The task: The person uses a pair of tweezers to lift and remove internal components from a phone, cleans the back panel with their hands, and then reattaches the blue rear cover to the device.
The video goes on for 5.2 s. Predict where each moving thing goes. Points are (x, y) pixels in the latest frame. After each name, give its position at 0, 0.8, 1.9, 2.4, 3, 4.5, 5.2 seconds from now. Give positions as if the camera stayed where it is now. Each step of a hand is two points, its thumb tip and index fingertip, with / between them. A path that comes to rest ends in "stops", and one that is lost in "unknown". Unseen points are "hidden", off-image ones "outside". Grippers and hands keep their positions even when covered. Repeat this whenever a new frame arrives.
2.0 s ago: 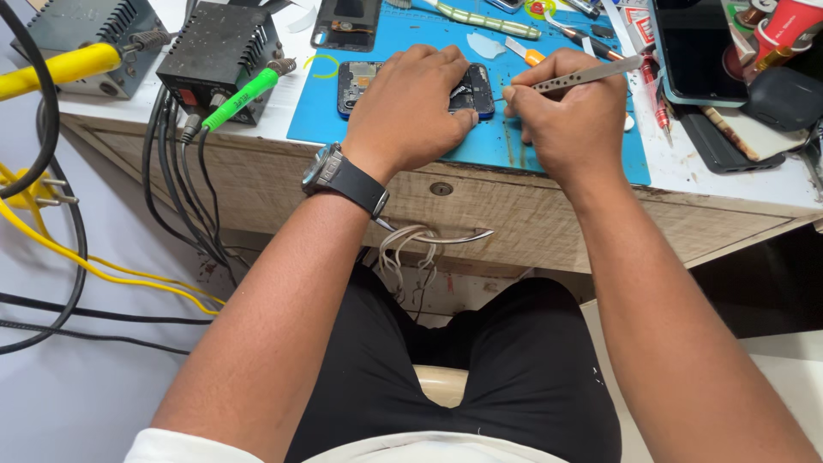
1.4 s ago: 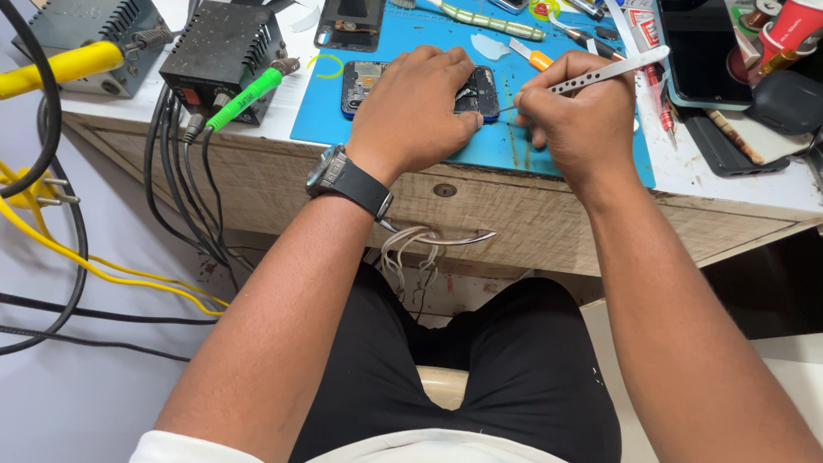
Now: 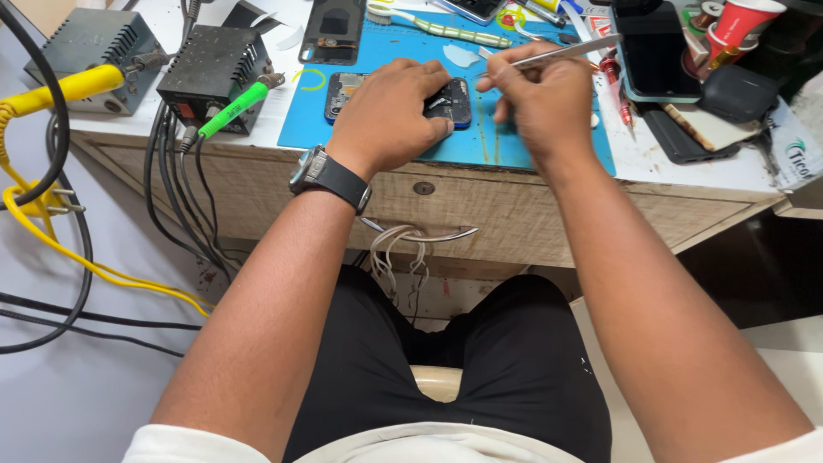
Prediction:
metal tweezers with perforated handle: (550, 58) (532, 63) (527, 62) (541, 73) (531, 80) (536, 75) (543, 69)
right hand: (492, 62)/(493, 66) (476, 87)/(478, 90) (482, 67)/(481, 73) (486, 98)/(490, 101) (476, 100)/(484, 102) (479, 101)/(487, 105) (481, 94)/(491, 103)

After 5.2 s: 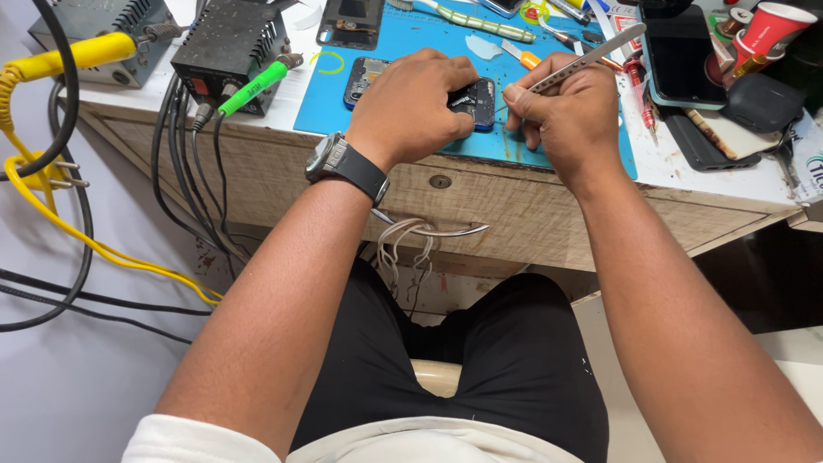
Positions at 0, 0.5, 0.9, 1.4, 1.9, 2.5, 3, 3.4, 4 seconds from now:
metal tweezers with perforated handle: (575, 66) (559, 80) (574, 67) (574, 68) (548, 88) (571, 64) (552, 78) (539, 88) (577, 63)

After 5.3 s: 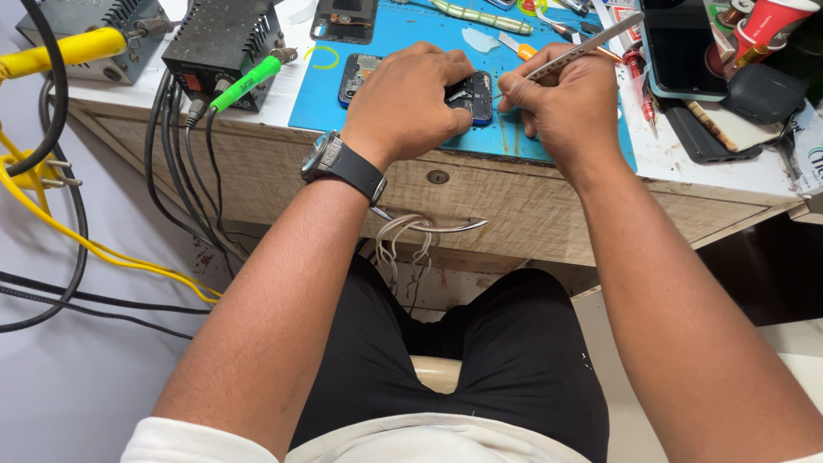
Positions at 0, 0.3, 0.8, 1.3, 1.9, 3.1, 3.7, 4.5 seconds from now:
metal tweezers with perforated handle: (571, 55) (572, 56) (571, 57) (564, 54) (568, 54) (574, 55) (584, 45) (642, 33)
left hand: (460, 114)/(467, 76) (463, 112)/(468, 74) (461, 114)/(466, 75) (459, 113)/(464, 73) (461, 112)/(466, 75) (463, 116)/(468, 77) (459, 111)/(466, 70) (489, 100)/(491, 90)
right hand: (503, 78)/(512, 88) (504, 81)/(513, 88) (504, 75)/(514, 81) (499, 79)/(507, 87) (502, 77)/(510, 84) (507, 74)/(516, 83) (512, 62)/(518, 72) (594, 12)/(569, 45)

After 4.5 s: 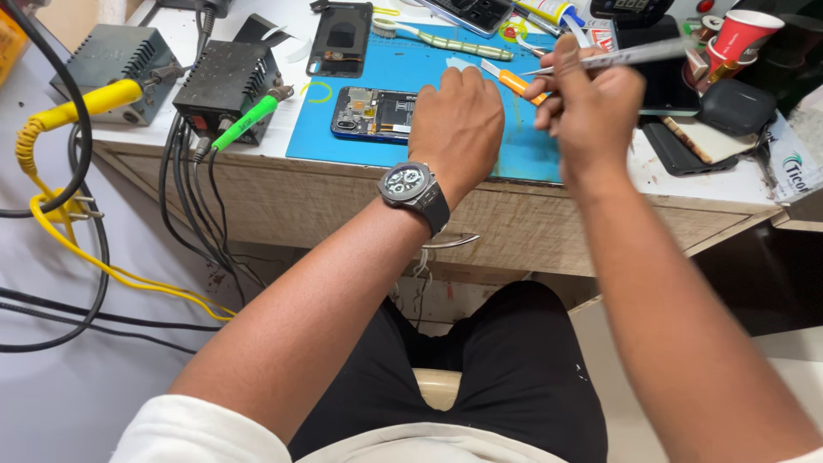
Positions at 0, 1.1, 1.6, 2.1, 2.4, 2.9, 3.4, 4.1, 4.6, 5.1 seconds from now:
metal tweezers with perforated handle: (604, 60) (561, 88) stops
blue smartphone with exposed battery: (405, 117) (398, 116) (398, 116) (398, 116) (398, 116) (398, 116) (398, 116) (389, 82) (479, 56) (442, 136)
left hand: (476, 121)/(478, 111) (474, 134)/(466, 130) (488, 109)/(486, 96) (424, 364)/(416, 366) (441, 348)/(436, 350) (428, 281)/(427, 276) (430, 296)/(431, 293) (415, 252)/(421, 240) (418, 156)/(415, 113) (395, 108)/(490, 93)
right hand: (566, 39)/(546, 69) (541, 243)/(551, 228) (522, 393)/(530, 389) (523, 166)/(521, 148) (487, 131)/(475, 127) (498, 86)/(489, 82) (424, 146)/(434, 76) (420, 110)/(426, 88) (504, 86)/(480, 79) (455, 278)/(434, 167)

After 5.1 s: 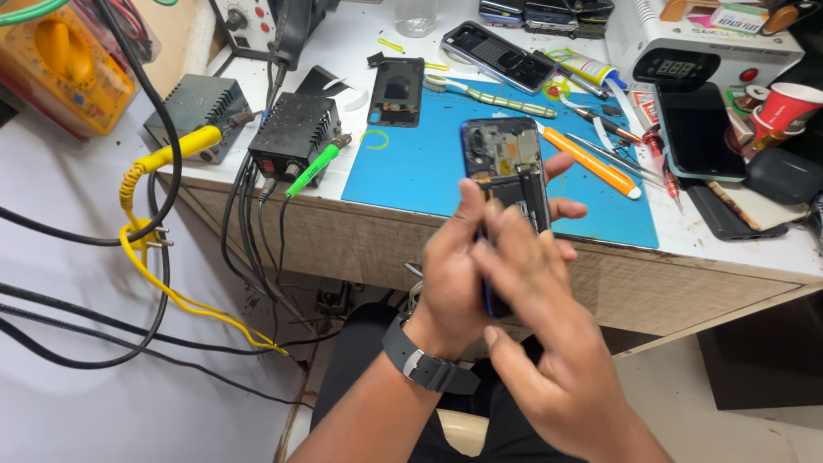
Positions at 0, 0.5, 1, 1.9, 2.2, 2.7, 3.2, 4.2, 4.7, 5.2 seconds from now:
blue smartphone with exposed battery: (509, 206) (503, 188) (509, 206) (538, 243) (554, 252) (541, 260) (541, 252) (546, 256) (541, 252) (506, 226)
left hand: (463, 174)/(545, 159) (427, 156)/(546, 123) (435, 178)/(558, 140) (467, 201)/(586, 199) (482, 215)/(585, 228) (508, 220)/(580, 243) (486, 210)/(596, 208) (505, 206)/(581, 244) (496, 203)/(576, 227) (448, 177)/(547, 176)
right hand: (506, 330)/(496, 228) (566, 347)/(543, 329) (534, 293)/(528, 277) (656, 251)/(688, 239) (608, 194)/(631, 146) (585, 149)/(586, 141) (650, 121)/(649, 119) (593, 148)/(597, 136) (592, 151)/(612, 144) (623, 150)/(614, 195)

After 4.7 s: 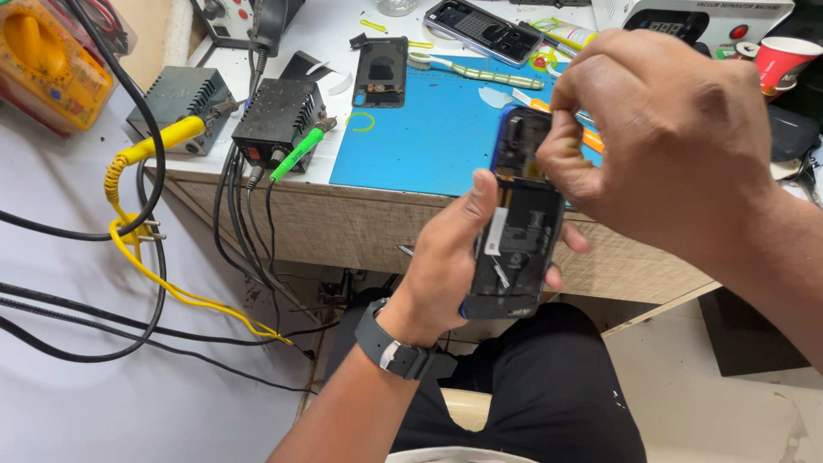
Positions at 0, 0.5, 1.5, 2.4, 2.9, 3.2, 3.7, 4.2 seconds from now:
blue smartphone with exposed battery: (517, 216) (485, 193) (497, 202) (534, 234) (580, 220) (599, 232) (589, 242) (600, 244)
left hand: (475, 173)/(559, 195) (426, 149)/(528, 145) (493, 185)/(492, 163) (526, 218)/(526, 190) (595, 361)/(521, 268) (625, 383)/(562, 286) (583, 357)/(573, 326) (593, 359)/(595, 326)
right hand: (569, 114)/(587, 105) (602, 113)/(595, 160) (509, 259)/(493, 239) (529, 264)/(508, 250) (560, 249)/(554, 205) (585, 252)/(556, 201) (565, 282)/(545, 213) (582, 283)/(548, 222)

